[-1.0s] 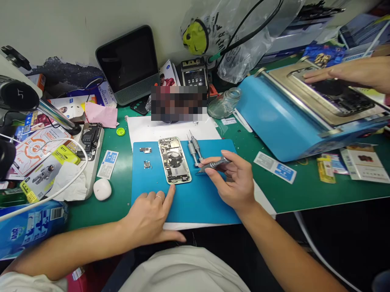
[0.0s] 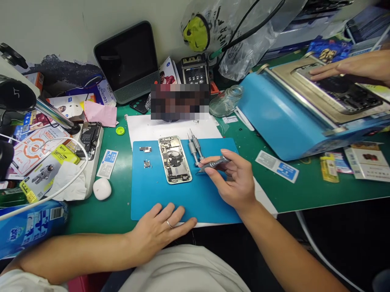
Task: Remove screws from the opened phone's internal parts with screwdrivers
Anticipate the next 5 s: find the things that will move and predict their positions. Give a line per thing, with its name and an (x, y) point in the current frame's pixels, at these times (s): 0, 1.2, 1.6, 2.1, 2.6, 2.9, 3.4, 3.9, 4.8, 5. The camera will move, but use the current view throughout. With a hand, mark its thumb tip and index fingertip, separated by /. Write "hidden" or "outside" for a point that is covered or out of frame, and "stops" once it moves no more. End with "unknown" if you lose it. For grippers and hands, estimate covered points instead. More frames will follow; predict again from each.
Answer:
gray precision screwdriver: (214, 163) (182, 177) (181, 176) (181, 174) (180, 175) (179, 176) (177, 177) (178, 174) (179, 176) (181, 173)
left hand: (172, 228)/(193, 218) (166, 227)/(191, 207) stops
right hand: (206, 170)/(220, 150) (181, 181)/(186, 174) (181, 181)/(188, 172) (182, 179)/(189, 165) (181, 179)/(188, 168) (179, 180)/(183, 170) (177, 182)/(178, 174) (179, 179)/(181, 171) (175, 181)/(184, 171) (178, 177)/(184, 166)

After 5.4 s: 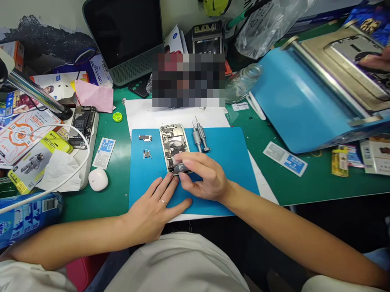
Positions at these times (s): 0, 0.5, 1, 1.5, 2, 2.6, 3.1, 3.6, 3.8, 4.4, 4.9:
gray precision screwdriver: (180, 168) (181, 167) (186, 161) (185, 165) (179, 171) (180, 169) (183, 164) (186, 161) (186, 161) (184, 168) (200, 154)
right hand: (178, 172)/(182, 164) (176, 173)/(182, 159) (178, 168)/(194, 149) (179, 174)/(192, 153) (175, 179)/(180, 162) (175, 176)/(179, 157) (176, 172)/(181, 152) (178, 170)/(183, 148) (178, 170)/(185, 147) (177, 176)/(184, 155) (190, 160)/(204, 141)

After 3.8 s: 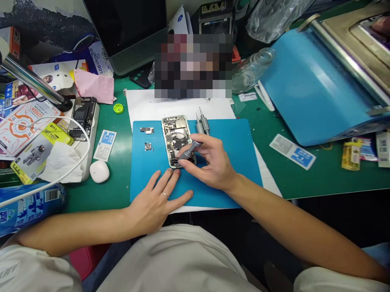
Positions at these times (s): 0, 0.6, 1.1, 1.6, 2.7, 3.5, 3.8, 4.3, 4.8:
gray precision screwdriver: (188, 152) (186, 159) (203, 145) (201, 143) (202, 143) (204, 142) (206, 141) (189, 160) (188, 161)
left hand: (166, 209)/(192, 191) (166, 208)/(191, 191) (166, 208)/(191, 192) (167, 208)/(191, 191) (186, 219)/(185, 177) unknown
right hand: (180, 162)/(188, 138) (179, 168)/(187, 146) (193, 152)/(208, 131) (190, 151)/(202, 132) (192, 150)/(207, 131) (193, 150)/(208, 131) (198, 148)/(211, 130) (180, 162)/(178, 156) (179, 163)/(178, 161)

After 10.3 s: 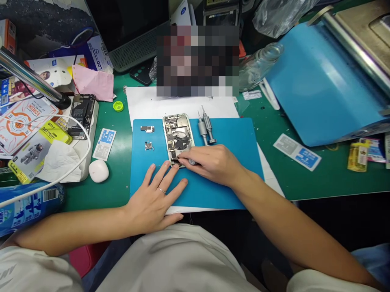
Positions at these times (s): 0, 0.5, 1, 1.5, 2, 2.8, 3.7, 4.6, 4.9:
gray precision screwdriver: (190, 161) (191, 161) (190, 162) (190, 163) (190, 162) (254, 153) (228, 178) (202, 170) (203, 173)
right hand: (181, 159)/(180, 159) (182, 159)/(180, 159) (181, 160)/(179, 160) (180, 162)/(179, 160) (181, 161)/(179, 160) (241, 159)/(231, 148) (214, 178)/(211, 174) (189, 175)/(206, 153) (187, 176)/(211, 154)

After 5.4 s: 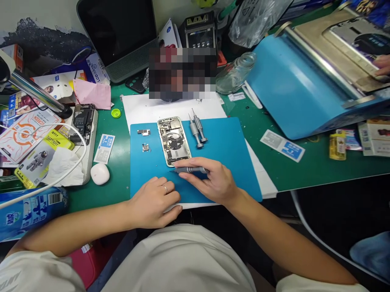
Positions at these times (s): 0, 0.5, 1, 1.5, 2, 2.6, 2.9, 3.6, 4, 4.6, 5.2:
gray precision screwdriver: (190, 170) (217, 159) (195, 155) (192, 153) (192, 154) (194, 155) stops
left hand: (182, 206)/(174, 204) (175, 186)/(169, 191) (175, 181)/(177, 175) (175, 181)/(178, 171) (176, 180)/(179, 180) (177, 180)/(179, 183) (178, 180)/(180, 182) (177, 180)/(181, 179) stops
right hand: (180, 175)/(179, 163) (202, 167)/(222, 142) (189, 161)/(192, 132) (186, 156)/(187, 132) (181, 161)/(182, 136) (184, 165)/(187, 141) (184, 166)/(187, 141) (186, 165)/(192, 140) stops

